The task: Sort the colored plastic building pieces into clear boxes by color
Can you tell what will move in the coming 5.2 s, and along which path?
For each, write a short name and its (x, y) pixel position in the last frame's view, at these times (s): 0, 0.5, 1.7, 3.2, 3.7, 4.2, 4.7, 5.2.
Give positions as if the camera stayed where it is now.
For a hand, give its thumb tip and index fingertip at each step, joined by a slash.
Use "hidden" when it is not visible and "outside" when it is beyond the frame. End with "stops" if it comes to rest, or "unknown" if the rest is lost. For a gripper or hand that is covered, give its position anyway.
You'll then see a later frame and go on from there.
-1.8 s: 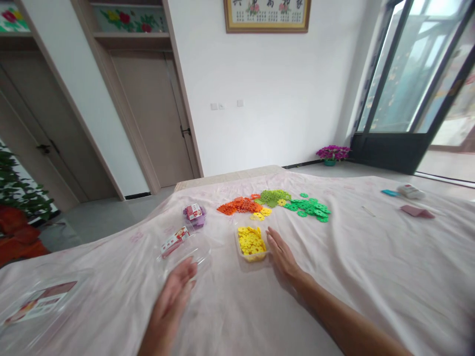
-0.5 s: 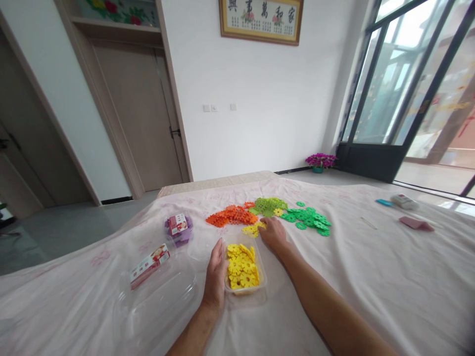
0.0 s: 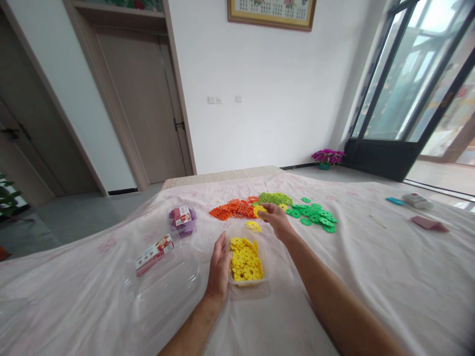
single yellow gear piece: (284, 207) (284, 207) (284, 207) (280, 206) (257, 214) (250, 248) hidden hidden
left hand: (232, 247)/(225, 233) (229, 243)/(225, 233) (231, 245)/(226, 233) (232, 256)/(235, 240) (232, 255)/(232, 237) (233, 254)/(230, 237) (225, 248)/(223, 238) (218, 261)/(212, 251)
right hand: (259, 213)/(259, 208) (258, 220)/(255, 217) (255, 227)/(250, 223) (282, 210)/(282, 204) (261, 209)/(258, 208) (249, 249)/(243, 250) (241, 262)/(231, 254) (249, 232)/(244, 224)

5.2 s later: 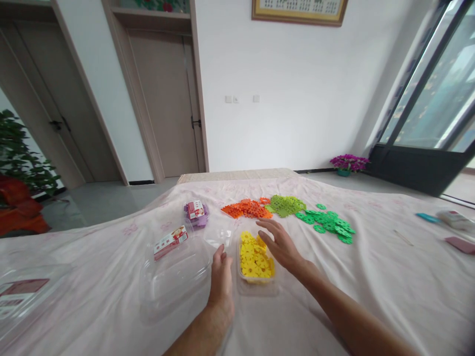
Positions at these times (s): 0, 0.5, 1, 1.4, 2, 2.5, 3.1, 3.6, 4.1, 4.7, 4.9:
clear plastic lid: (217, 240) (224, 224) (227, 225) (232, 229) (223, 223) (220, 218) (260, 252) (258, 249) (247, 243) (254, 255) (256, 255)
left hand: (229, 256)/(223, 246) (226, 248)/(214, 237) (226, 228)/(223, 221) (236, 234)/(234, 222) (224, 222)/(215, 213) (224, 218)/(224, 210) (244, 264)/(257, 253) (247, 263)/(252, 251) (232, 222)/(227, 216) (241, 230)/(240, 223) (240, 229)/(241, 224)
right hand: (261, 232)/(256, 224) (264, 231)/(259, 223) (266, 231)/(261, 223) (268, 229)/(261, 224) (267, 230)/(260, 225) (269, 229)/(261, 226) (271, 228)/(262, 225) (277, 226)/(264, 223) (279, 222)/(266, 223) (268, 230)/(262, 225) (269, 230)/(260, 227)

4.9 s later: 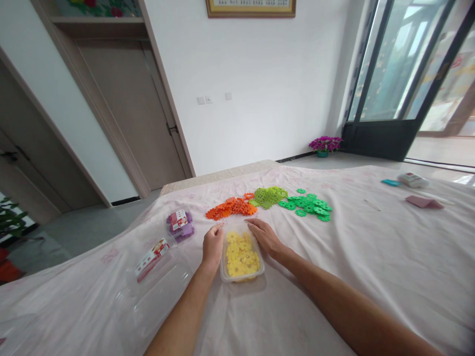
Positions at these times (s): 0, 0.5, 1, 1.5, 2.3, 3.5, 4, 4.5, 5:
small clear box of yellow pieces: (243, 256) (243, 256) (243, 256) (243, 256) (242, 256) (243, 256) (245, 259) (251, 268) (253, 272)
clear plastic lid: (242, 252) (242, 252) (242, 252) (242, 251) (241, 252) (243, 252) (245, 255) (251, 264) (253, 267)
left hand: (223, 230)/(225, 224) (224, 229)/(227, 224) (225, 230)/(226, 224) (227, 231)/(228, 227) (228, 251)/(222, 240) (229, 230)/(231, 232) (235, 239)/(233, 239) unknown
right hand: (250, 225)/(243, 223) (252, 228)/(244, 221) (250, 226)/(241, 226) (247, 223)/(241, 226) (247, 223)/(240, 224) (247, 225)/(241, 226) (247, 227)/(248, 234) (250, 234)/(250, 238) (255, 233)/(252, 237)

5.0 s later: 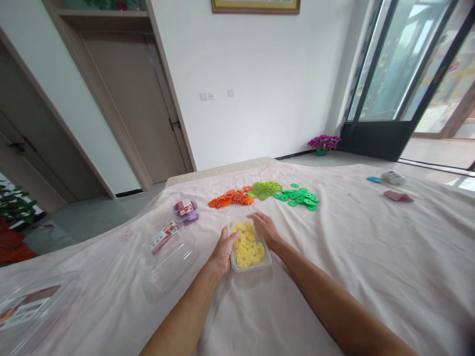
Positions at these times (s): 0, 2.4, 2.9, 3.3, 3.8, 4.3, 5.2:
small clear box of yellow pieces: (249, 246) hidden hidden hidden (184, 206) stops
clear plastic lid: (249, 243) hidden hidden hidden (183, 203) stops
large clear plastic box: (171, 264) (171, 264) (171, 264) (171, 264) (174, 259) (216, 251) (223, 218)
right hand: (251, 216)/(248, 220) (251, 222)/(247, 220) (250, 221)/(247, 220) (250, 221)/(246, 220) (250, 222)/(246, 220) (249, 223)/(247, 221) (244, 213)/(241, 203)

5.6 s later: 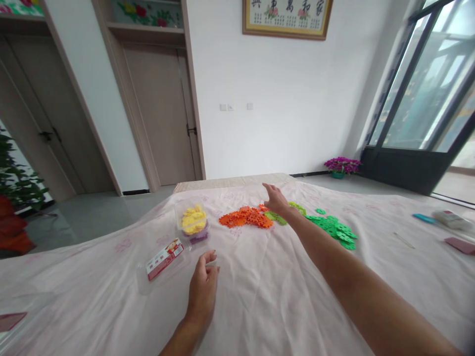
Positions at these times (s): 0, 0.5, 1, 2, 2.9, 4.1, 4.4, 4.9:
large clear plastic box: (247, 201) (243, 207) (253, 221) (231, 208) (247, 238) (237, 288) stops
pile of orange gear pieces: (246, 219) (246, 219) (257, 254) (277, 269) stops
lime green gear piece: hidden hidden (280, 232) hidden hidden (281, 233) (280, 230) (286, 224)
left hand: (216, 266)/(214, 255) (216, 266)/(215, 254) (214, 266)/(211, 250) (218, 268)/(213, 245) (235, 247)/(218, 230) (220, 265)/(217, 246) (215, 262)/(213, 244) (212, 263)/(211, 244)
right hand: (268, 203)/(263, 184) (262, 211)/(249, 199) (276, 214)/(263, 196) (250, 213)/(240, 197) (263, 233)/(254, 218) (279, 221)/(276, 220) (276, 236)/(280, 232) (287, 220)/(287, 218)

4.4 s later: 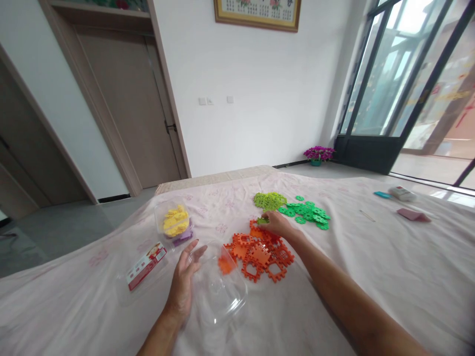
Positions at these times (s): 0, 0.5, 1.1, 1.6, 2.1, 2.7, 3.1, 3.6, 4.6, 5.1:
lime green gear piece: (263, 221) (268, 214) (269, 213) (269, 213) hidden hidden hidden hidden hidden hidden
small bunch of orange gear pieces: hidden (267, 231) (267, 234) (263, 233) (247, 226) (215, 283) stops
right hand: (260, 226)/(263, 222) (269, 210)/(269, 208) (275, 241)/(269, 230) (272, 240)/(274, 237) (244, 226)/(246, 224) (232, 241)/(225, 236) (259, 234)/(259, 218) (260, 236)/(258, 227) (262, 240)/(262, 236) (263, 238)/(264, 237)

